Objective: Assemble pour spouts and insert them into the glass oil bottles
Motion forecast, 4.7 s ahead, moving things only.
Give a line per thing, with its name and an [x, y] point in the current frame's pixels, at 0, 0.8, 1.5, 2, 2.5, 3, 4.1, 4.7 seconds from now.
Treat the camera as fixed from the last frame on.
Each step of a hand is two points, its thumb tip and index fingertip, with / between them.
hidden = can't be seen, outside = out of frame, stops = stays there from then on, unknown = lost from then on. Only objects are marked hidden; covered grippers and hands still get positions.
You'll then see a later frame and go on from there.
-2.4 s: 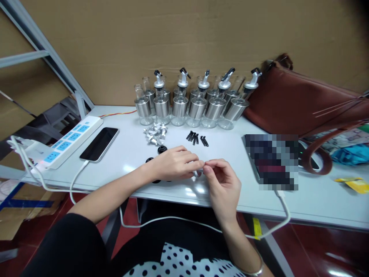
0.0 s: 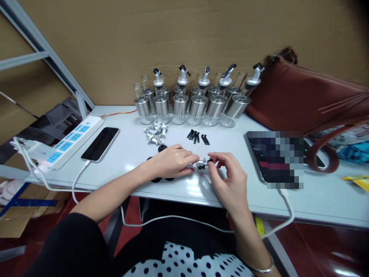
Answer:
small black spout cap: [210, 160] [210, 160] [208, 162] [208, 161] [208, 161] [199, 165] [210, 158] [210, 159]
right hand: [212, 162]/[208, 157] [210, 163]/[207, 158] [209, 163]/[205, 163] [210, 162]/[207, 162] [209, 163]/[206, 161] [201, 166]/[198, 165] [213, 162]/[211, 161] [213, 161]/[212, 162]

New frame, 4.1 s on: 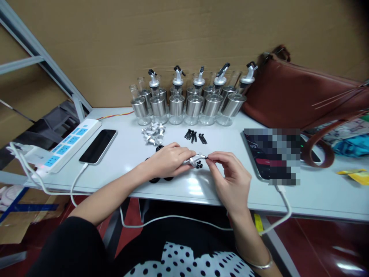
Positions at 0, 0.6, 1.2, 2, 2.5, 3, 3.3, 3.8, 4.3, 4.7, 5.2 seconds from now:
small black spout cap: [206, 157] [206, 158] [205, 159] [205, 159] [204, 159] [198, 161] [199, 161] [202, 160] stops
left hand: [193, 166]/[195, 157] [192, 164]/[196, 157] [192, 167]/[196, 159] [192, 164]/[196, 157] [192, 167]/[196, 158] [190, 167]/[192, 162] [191, 163]/[197, 159] [191, 161]/[199, 155] [191, 166]/[191, 162] stops
right hand: [210, 160]/[208, 160] [210, 160]/[208, 161] [209, 161]/[207, 161] [207, 161]/[205, 164] [207, 160]/[204, 163] [201, 163]/[196, 161] [202, 164]/[200, 154] [203, 166]/[200, 160] [206, 163]/[204, 162] stops

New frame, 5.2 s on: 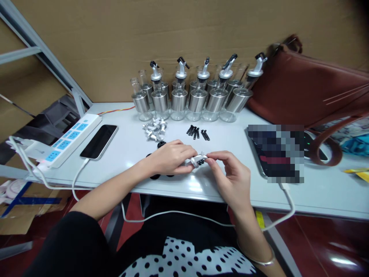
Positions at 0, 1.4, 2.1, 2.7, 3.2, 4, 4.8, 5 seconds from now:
silver pour spout: [197, 160] [203, 158] [204, 159] [203, 159] [198, 163] [189, 173] [180, 181] [180, 181]
small black spout cap: [207, 157] [220, 163] [220, 164] [219, 163] [212, 165] hidden hidden hidden
left hand: [194, 163]/[193, 160] [194, 162]/[195, 155] [194, 161]/[187, 158] [195, 163]/[188, 160] [195, 166]/[185, 164] [181, 148]/[185, 153] [186, 170]/[195, 167] [187, 171]/[198, 163]
right hand: [206, 160]/[206, 159] [209, 158]/[207, 156] [210, 159]/[207, 157] [209, 160]/[207, 158] [200, 162]/[198, 162] [192, 171]/[190, 163] [180, 171]/[177, 162] [181, 172]/[178, 162]

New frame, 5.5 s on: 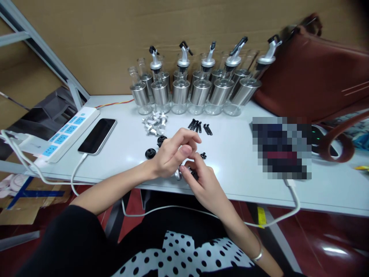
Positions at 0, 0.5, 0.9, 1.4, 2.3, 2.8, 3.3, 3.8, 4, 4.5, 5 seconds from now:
silver pour spout: [179, 173] [179, 176] [194, 171] [204, 169] [200, 166] [204, 170] [206, 169] [209, 170] [210, 170] [210, 169] [231, 163]
black ribbed stopper: [193, 173] [192, 174] [198, 154] [209, 152] [205, 152] [206, 154] [206, 153] [210, 153] [210, 153] [212, 153] [210, 149]
left hand: [188, 150]/[199, 144] [194, 153]/[203, 145] [200, 154]/[204, 148] [204, 156]/[208, 151] [200, 149]/[196, 151] [201, 152]/[195, 154] [202, 154]/[198, 154] [203, 157]/[206, 154] [204, 158]/[208, 155] [202, 156]/[214, 157] [199, 150]/[208, 149]
right hand: [180, 166]/[180, 163] [179, 170]/[175, 168] [199, 163]/[197, 158] [213, 159]/[211, 158] [207, 159]/[205, 158] [215, 158]/[207, 159] [214, 154]/[206, 159] [219, 152]/[209, 156] [221, 153]/[209, 155] [221, 152]/[210, 155] [245, 154]/[237, 157]

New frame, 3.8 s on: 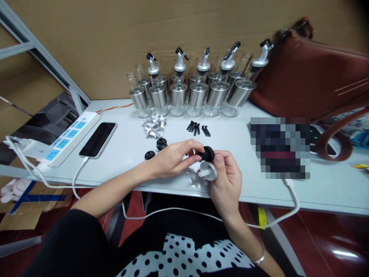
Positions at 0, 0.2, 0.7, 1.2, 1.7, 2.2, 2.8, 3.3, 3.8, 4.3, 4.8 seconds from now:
silver pour spout: [207, 171] [208, 171] [208, 170] [228, 164] [212, 161] [223, 159] [218, 157] [215, 158] [216, 159] [221, 166] [213, 159]
black ribbed stopper: [207, 155] [208, 154] [209, 154] [206, 150] [208, 154] [208, 154] [209, 159] [207, 157] [208, 160] [214, 168] [205, 159]
left hand: [201, 159]/[203, 155] [201, 159]/[205, 156] [199, 158]/[211, 159] [197, 152]/[205, 150] [198, 154]/[206, 153] [197, 153]/[205, 153] [202, 161]/[208, 159] [200, 155]/[205, 155] [202, 162]/[208, 158] [207, 173]/[214, 169] [197, 154]/[204, 155]
right hand: [216, 154]/[207, 157] [218, 154]/[207, 156] [218, 153]/[208, 156] [241, 154]/[234, 157] [220, 152]/[214, 158] [235, 153]/[227, 156] [228, 152]/[220, 155] [223, 152]/[216, 156] [223, 150]/[216, 155] [222, 150]/[220, 157] [221, 151]/[216, 155]

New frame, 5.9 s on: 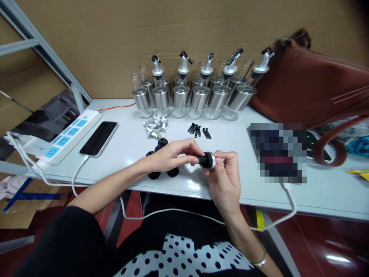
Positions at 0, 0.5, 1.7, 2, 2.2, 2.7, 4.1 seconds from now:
silver pour spout: [213, 160] [212, 163] [181, 114] [181, 122] [182, 124] [182, 129] [170, 119]
black ribbed stopper: [205, 160] [206, 163] [181, 111] [181, 119] [182, 122] [181, 126] [170, 130]
left hand: [200, 162]/[200, 159] [203, 166]/[201, 161] [179, 115]/[185, 107] [179, 123]/[185, 114] [179, 128]/[185, 117] [178, 131]/[184, 123] [179, 117]/[177, 114]
right hand: [216, 158]/[213, 160] [217, 159]/[214, 163] [182, 113]/[181, 111] [183, 123]/[184, 116] [186, 128]/[185, 122] [187, 131]/[190, 128] [212, 135]/[211, 137]

